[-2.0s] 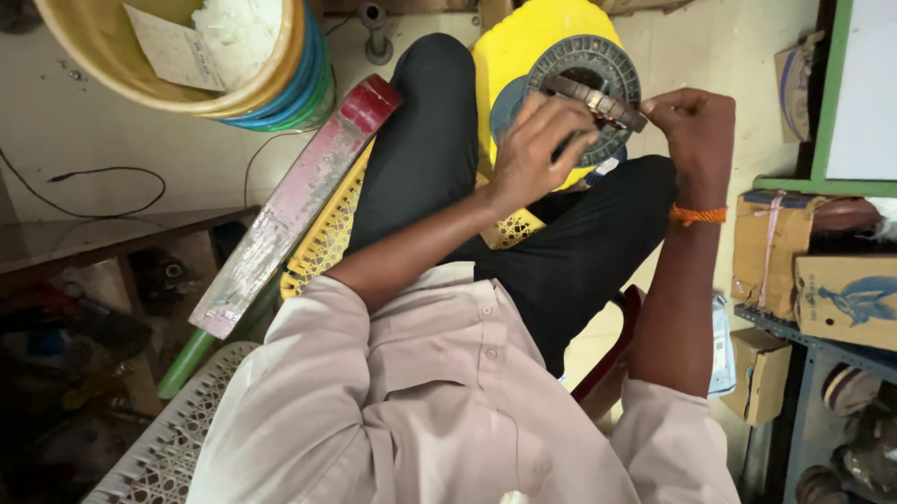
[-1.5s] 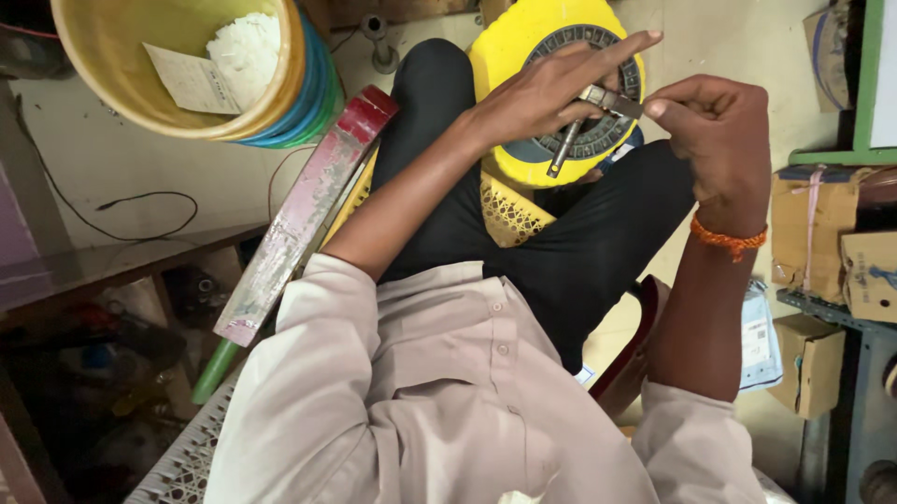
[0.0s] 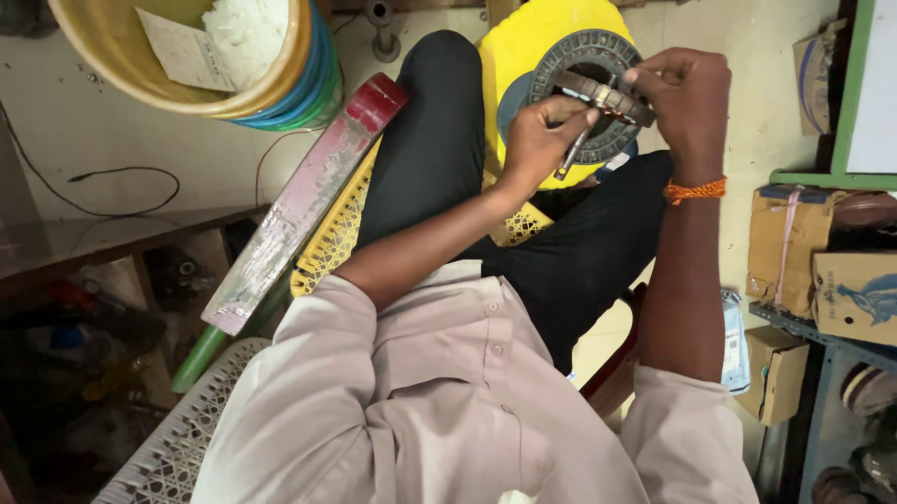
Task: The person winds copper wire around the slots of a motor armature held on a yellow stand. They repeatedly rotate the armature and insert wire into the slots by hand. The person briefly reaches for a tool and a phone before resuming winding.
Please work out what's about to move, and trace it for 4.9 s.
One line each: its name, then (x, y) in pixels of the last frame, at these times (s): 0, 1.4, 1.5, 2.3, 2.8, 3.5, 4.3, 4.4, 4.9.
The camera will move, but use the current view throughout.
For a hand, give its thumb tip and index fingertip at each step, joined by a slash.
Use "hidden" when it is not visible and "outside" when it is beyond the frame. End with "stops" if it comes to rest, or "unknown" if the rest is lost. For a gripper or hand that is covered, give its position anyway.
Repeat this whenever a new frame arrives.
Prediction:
left hand: (594, 113)/(594, 110) (604, 116)/(657, 73) (604, 117)/(660, 67) (603, 120)/(650, 90) (573, 147)/(574, 137) (593, 113)/(586, 99) (599, 120)/(644, 74) (580, 119)/(633, 110) (575, 140)/(573, 131)
right hand: (634, 74)/(637, 74) (627, 145)/(627, 137) (624, 143)/(624, 133) (608, 159)/(600, 143) (628, 157)/(632, 150) (656, 91)/(655, 90) (602, 159)/(605, 154) (589, 160)/(595, 156) (634, 124)/(645, 122)

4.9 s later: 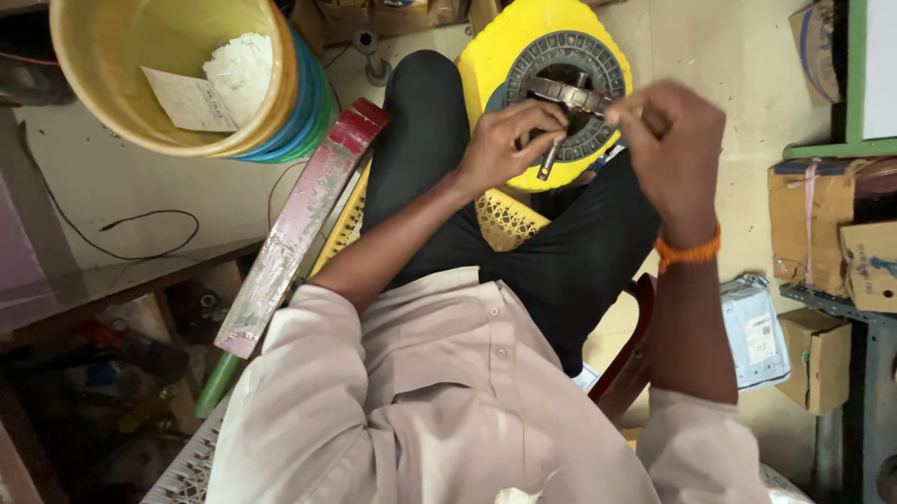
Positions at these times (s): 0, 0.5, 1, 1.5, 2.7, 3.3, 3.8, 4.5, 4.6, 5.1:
left hand: (559, 140)/(556, 132) (569, 114)/(569, 122) (585, 122)/(624, 63) (582, 124)/(620, 56) (569, 119)/(565, 126) (592, 124)/(641, 72) (584, 114)/(645, 45) (561, 134)/(555, 125) (560, 129)/(557, 126) (577, 126)/(571, 109)
right hand: (612, 118)/(623, 114) (614, 72)/(618, 69) (660, 87)/(661, 88) (636, 110)/(630, 110) (614, 58)/(620, 53) (686, 100)/(682, 104) (599, 155)/(597, 149) (609, 102)/(613, 99) (605, 75)/(604, 72) (634, 90)/(636, 86)

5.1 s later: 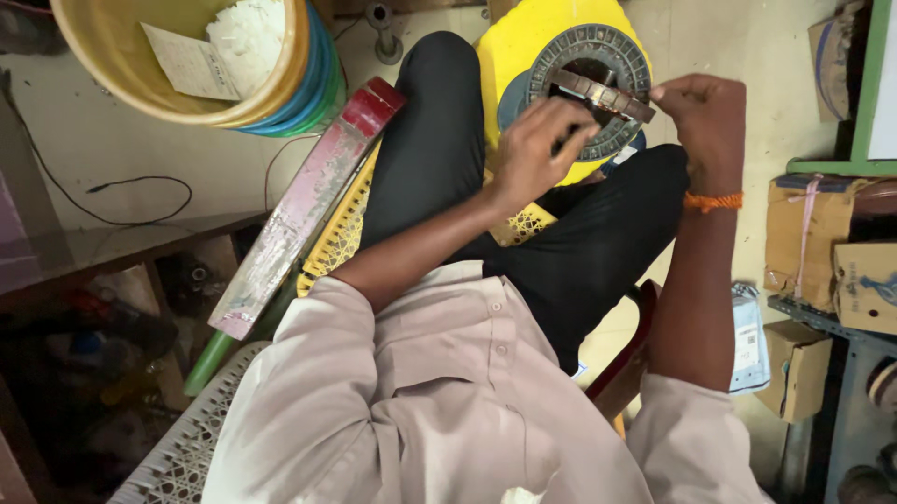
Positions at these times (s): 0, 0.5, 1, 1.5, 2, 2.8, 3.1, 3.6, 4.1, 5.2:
left hand: (595, 125)/(591, 107) (606, 125)/(662, 47) (602, 111)/(646, 99) (603, 117)/(653, 55) (581, 125)/(606, 125) (591, 124)/(588, 127) (589, 116)/(586, 125) (607, 121)/(659, 58) (606, 122)/(659, 60) (583, 121)/(581, 125)
right hand: (654, 91)/(656, 88) (681, 114)/(676, 116) (615, 156)/(621, 153) (639, 152)/(639, 153) (586, 172)/(593, 169) (625, 73)/(629, 74) (635, 67)/(639, 66) (686, 100)/(684, 103) (609, 151)/(614, 148) (626, 63)/(629, 61)

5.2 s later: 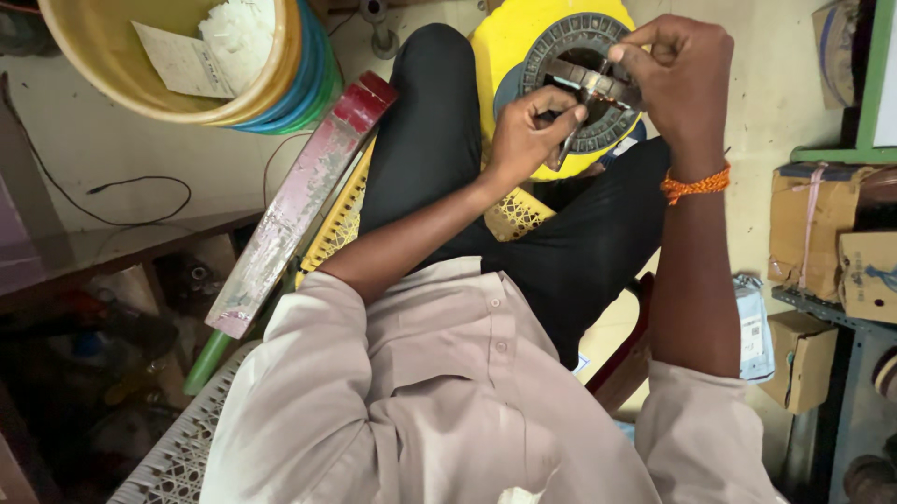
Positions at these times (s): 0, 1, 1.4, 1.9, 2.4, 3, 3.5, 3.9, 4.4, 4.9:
left hand: (581, 113)/(579, 116) (594, 116)/(641, 44) (601, 116)/(644, 36) (576, 109)/(614, 87) (573, 132)/(570, 121) (583, 108)/(575, 103) (595, 118)/(641, 38) (586, 114)/(628, 70) (560, 137)/(565, 128) (562, 121)/(562, 119)
right hand: (623, 52)/(627, 50) (667, 104)/(664, 103) (646, 119)/(646, 118) (579, 168)/(586, 166) (614, 114)/(620, 111) (633, 69)/(637, 66) (647, 101)/(645, 104) (580, 139)/(583, 138) (598, 155)/(604, 149) (610, 64)/(617, 61)

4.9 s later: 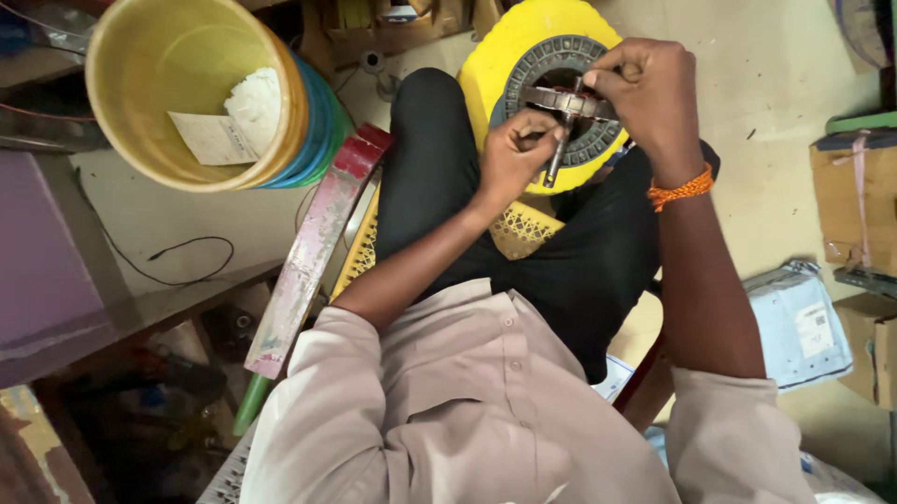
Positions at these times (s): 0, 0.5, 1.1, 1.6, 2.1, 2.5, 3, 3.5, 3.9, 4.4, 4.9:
left hand: (557, 135)/(557, 133) (572, 137)/(572, 124) (581, 126)/(622, 89) (567, 149)/(565, 138) (584, 132)/(581, 133) (578, 128)/(576, 131) (583, 138)/(590, 102) (589, 125)/(629, 40) (559, 128)/(623, 116) (572, 132)/(565, 126) (579, 125)/(579, 124)
right hand: (592, 75)/(598, 71) (646, 95)/(647, 90) (588, 161)/(588, 154) (621, 140)/(623, 136) (606, 65)/(610, 64) (604, 66)/(604, 64) (655, 86)/(658, 89) (626, 129)/(625, 125) (585, 165)/(591, 164) (596, 100)/(608, 102) (610, 67)/(617, 67)

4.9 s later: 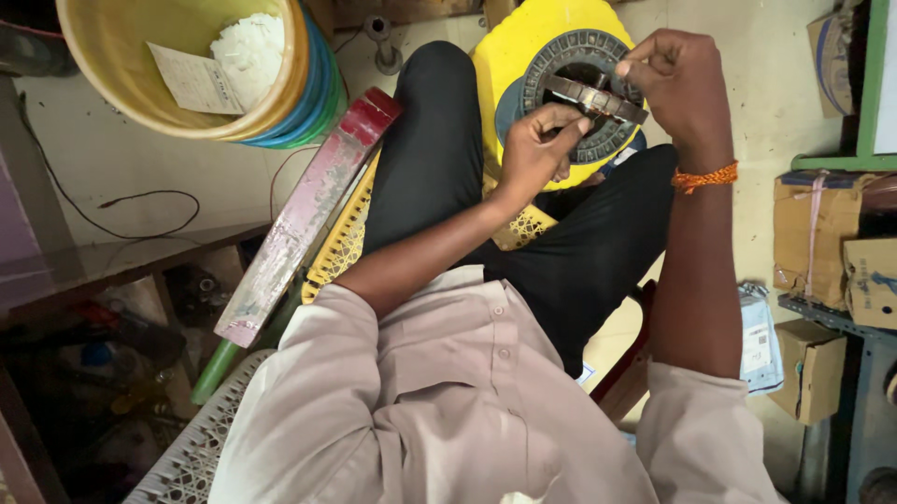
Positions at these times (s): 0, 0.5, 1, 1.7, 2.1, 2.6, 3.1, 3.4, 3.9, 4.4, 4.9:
left hand: (585, 122)/(585, 121) (602, 122)/(648, 69) (604, 123)/(653, 57) (583, 123)/(582, 122) (588, 125)/(589, 128) (601, 127)/(623, 82) (599, 123)/(651, 42) (599, 120)/(648, 57) (576, 126)/(609, 122) (584, 127)/(581, 127) (603, 136)/(603, 118)
right hand: (623, 69)/(629, 70) (677, 106)/(674, 109) (608, 159)/(616, 155) (619, 80)/(620, 78) (622, 75)/(624, 74) (672, 102)/(672, 107) (629, 147)/(631, 150) (616, 150)/(618, 151) (579, 173)/(587, 167) (625, 77)/(625, 72) (663, 95)/(664, 97)

